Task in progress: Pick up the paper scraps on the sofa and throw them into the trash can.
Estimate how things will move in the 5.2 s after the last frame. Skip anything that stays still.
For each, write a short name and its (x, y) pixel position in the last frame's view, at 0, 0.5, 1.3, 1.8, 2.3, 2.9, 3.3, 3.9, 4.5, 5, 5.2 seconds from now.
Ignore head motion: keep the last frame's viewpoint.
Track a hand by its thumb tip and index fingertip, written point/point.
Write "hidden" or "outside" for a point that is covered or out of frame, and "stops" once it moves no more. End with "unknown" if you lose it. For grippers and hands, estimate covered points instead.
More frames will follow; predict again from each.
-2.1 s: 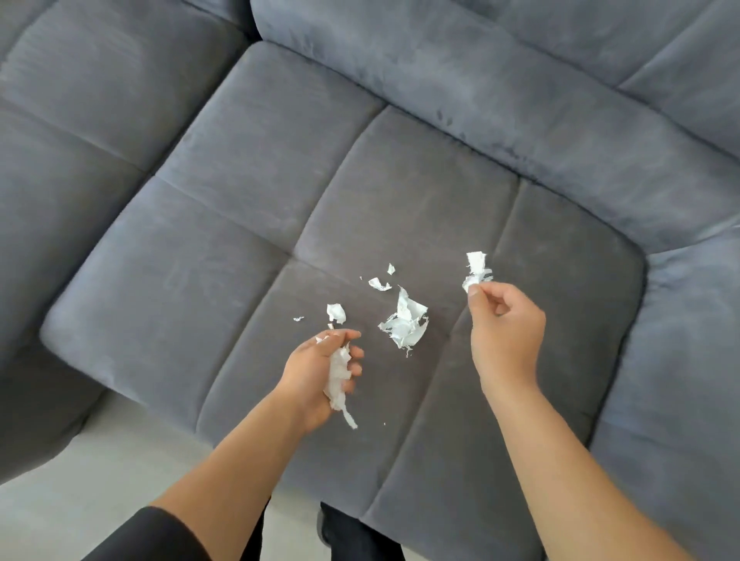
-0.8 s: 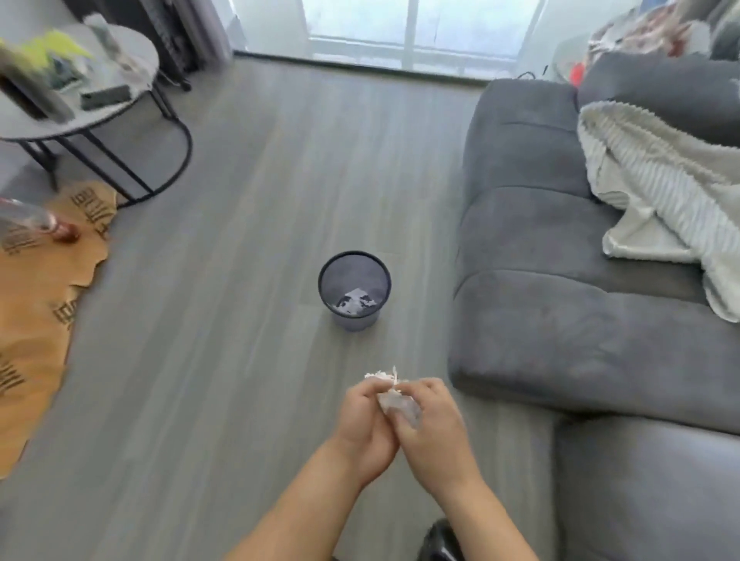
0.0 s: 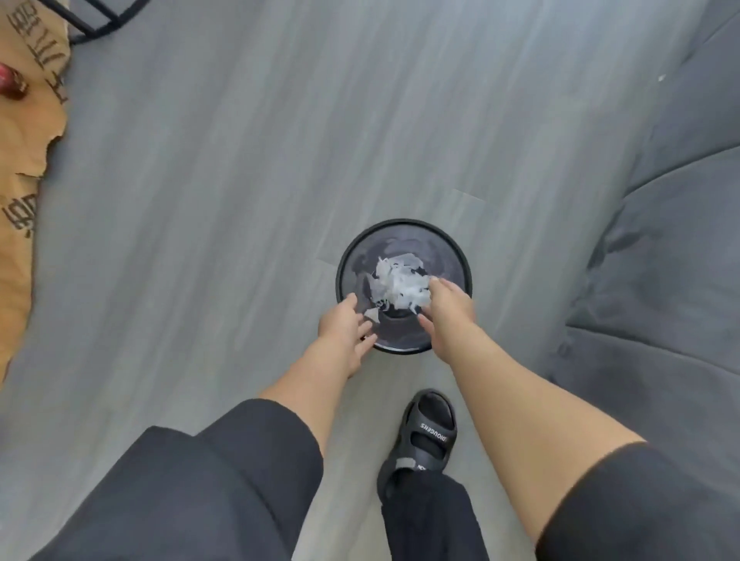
left hand: (361, 299)/(362, 306) (388, 374)/(402, 391) outside outside outside outside outside outside outside outside outside
right hand: (428, 282)/(427, 279) (539, 400)/(532, 402) outside outside outside outside outside outside outside outside outside

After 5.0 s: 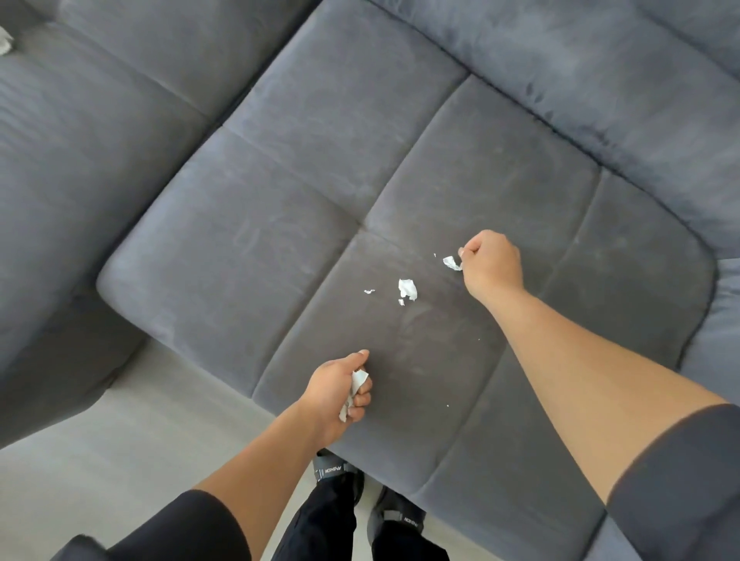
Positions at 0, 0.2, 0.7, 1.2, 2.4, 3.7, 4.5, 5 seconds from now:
large crumpled white paper scrap: (356, 387) (360, 385) (365, 386) (366, 402) (338, 386) (339, 393) (372, 409) (375, 454)
small curved white paper scrap: (451, 264) (451, 263) (445, 311) hidden hidden hidden hidden hidden
left hand: (369, 360)/(357, 375) (369, 359)/(359, 374) (374, 356)/(385, 372) (378, 367)/(374, 385) (339, 346)/(334, 373) (347, 355)/(341, 382) (382, 369)/(385, 391) (389, 440)/(394, 459)
right hand: (468, 247)/(468, 260) (463, 269)/(459, 277) (447, 309)/(447, 322) (386, 333)/(392, 326) (369, 298)/(372, 286) (439, 260)/(438, 258) (395, 416)/(383, 414) (449, 411)/(451, 401)

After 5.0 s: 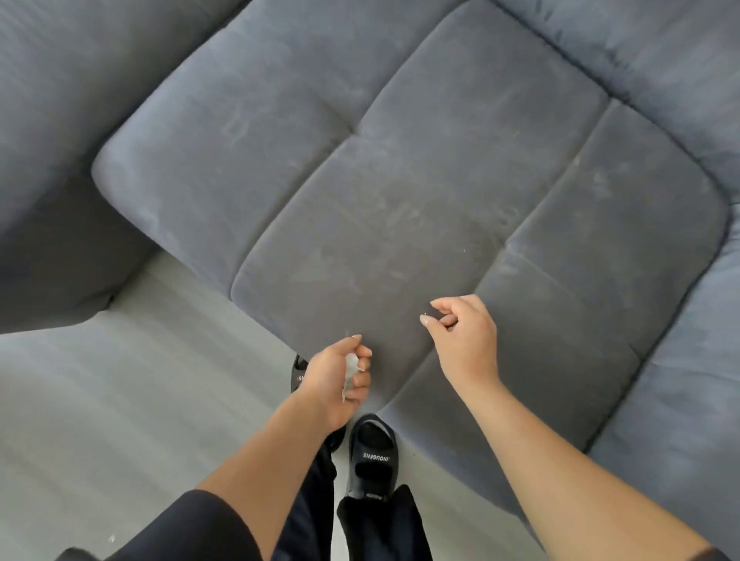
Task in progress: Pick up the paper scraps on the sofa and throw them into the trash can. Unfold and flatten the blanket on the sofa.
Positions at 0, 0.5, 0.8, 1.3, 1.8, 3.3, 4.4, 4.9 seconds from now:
large crumpled white paper scrap: (350, 369) (365, 390) (327, 403) outside outside hidden hidden hidden
left hand: (363, 342)/(364, 357) (370, 364)/(380, 373) (326, 351)/(347, 357) outside outside outside outside outside
right hand: (427, 319)/(430, 310) (426, 322)/(417, 330) (311, 380)/(335, 380) outside outside outside outside outside

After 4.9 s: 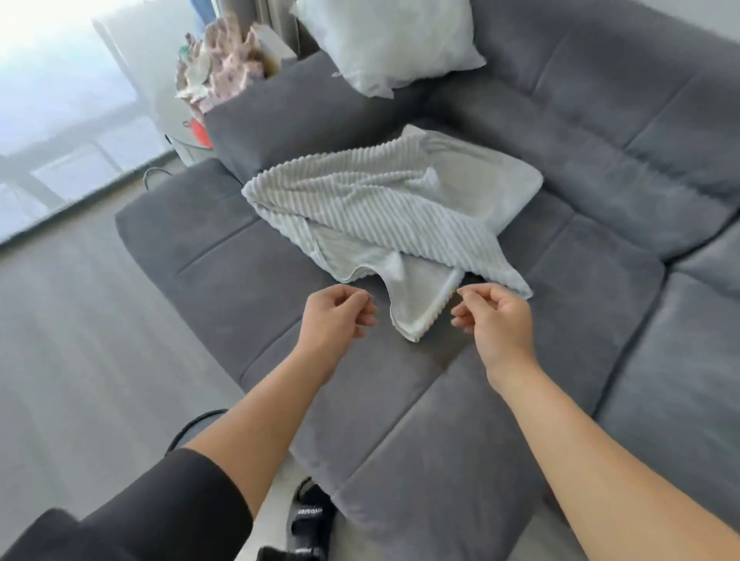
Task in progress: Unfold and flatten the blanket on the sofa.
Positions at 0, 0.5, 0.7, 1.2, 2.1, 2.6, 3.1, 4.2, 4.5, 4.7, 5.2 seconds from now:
light gray ribbed blanket: (399, 220) (399, 220) (395, 222) (405, 220) (450, 365) (379, 335) (358, 340) outside outside outside outside
left hand: (364, 298)/(372, 303) (332, 263)/(324, 250) (335, 269)/(332, 258) (348, 246)/(337, 239) (498, 459)/(509, 394) (316, 335)/(321, 330) (347, 345)/(329, 340) outside (724, 402)/(675, 390) (737, 412)/(717, 384) outside
right hand: (467, 294)/(457, 298) (385, 279)/(421, 259) (390, 304)/(403, 293) (476, 285)/(465, 279) (553, 504)/(542, 488) (542, 436)/(541, 434) (420, 301)/(440, 317) outside outside outside outside

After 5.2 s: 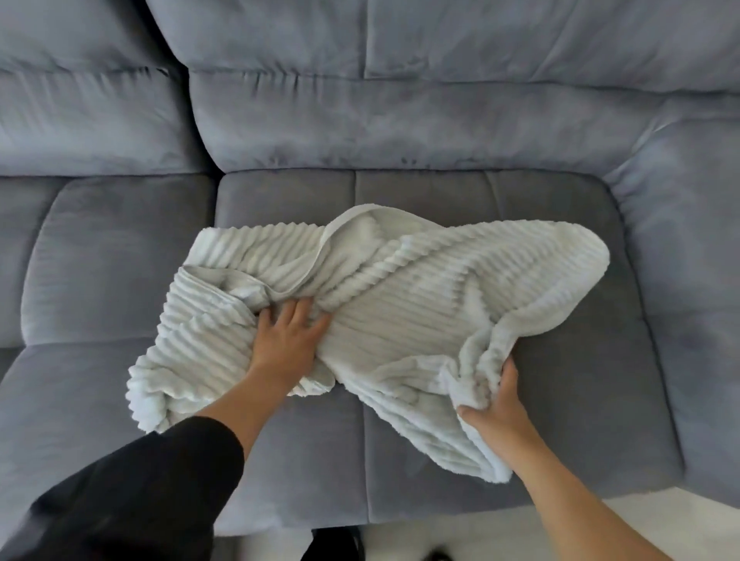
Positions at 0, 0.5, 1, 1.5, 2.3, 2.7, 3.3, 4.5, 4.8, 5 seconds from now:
light gray ribbed blanket: (370, 324) (378, 411) (427, 431) (422, 372) (463, 339) (517, 307) (485, 339) (518, 364) (523, 357) (525, 359)
left hand: (311, 345)/(323, 309) (285, 486)/(286, 486) (380, 338)/(378, 322) (389, 298)/(381, 293) (399, 231)/(394, 234) (445, 190)/(448, 202) (540, 331)/(539, 320) (594, 493)/(597, 500) (622, 507)/(621, 499) (639, 461)/(636, 451)
right hand: (456, 405)/(489, 347) (555, 469)/(578, 487) (587, 442)/(590, 455) (525, 242)/(532, 218) (576, 252)/(568, 253) (653, 180)/(653, 178) (611, 311)/(611, 303) (661, 460)/(657, 475) (685, 478)/(689, 480) (671, 474)/(669, 491)

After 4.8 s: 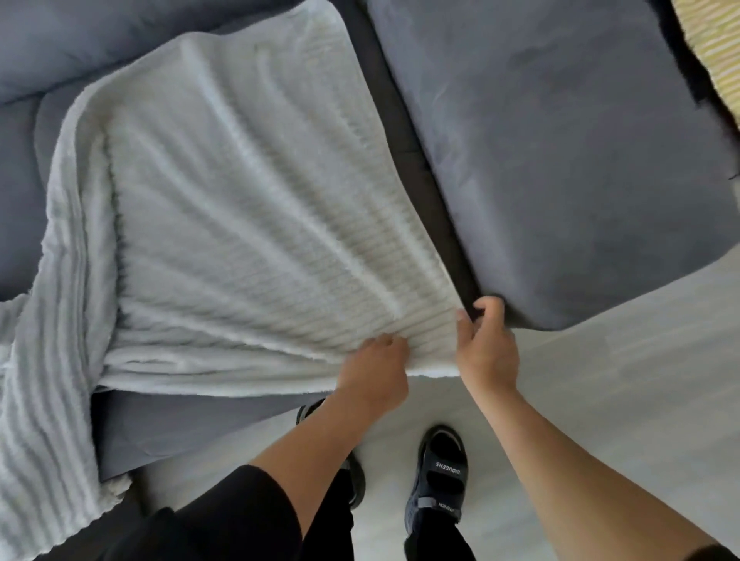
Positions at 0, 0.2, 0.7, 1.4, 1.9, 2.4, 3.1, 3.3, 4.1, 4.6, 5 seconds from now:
light gray ribbed blanket: (220, 237) (222, 240) (291, 261) (267, 205) (276, 249) (265, 237) (268, 211) (272, 213) (254, 211) (229, 223) (197, 266)
left hand: (391, 363)/(401, 355) (391, 310)/(403, 300) (407, 221)/(391, 200) (420, 223)/(432, 182) (163, 109)/(167, 105) (114, 94)/(124, 108) (127, 57)/(128, 64) (135, 60)/(130, 64) (92, 78)/(90, 75) (15, 152)/outside (79, 301)/(35, 313)
right hand: (461, 311)/(472, 312) (459, 313)/(461, 331) (465, 343)/(485, 366) (475, 348)/(481, 364) (376, 115)/(371, 126) (364, 105)/(364, 107) (353, 0)/(346, 13) (356, 20)/(334, 22) (271, 14)/(283, 13) (213, 84)/(203, 28) (82, 166)/(65, 153)

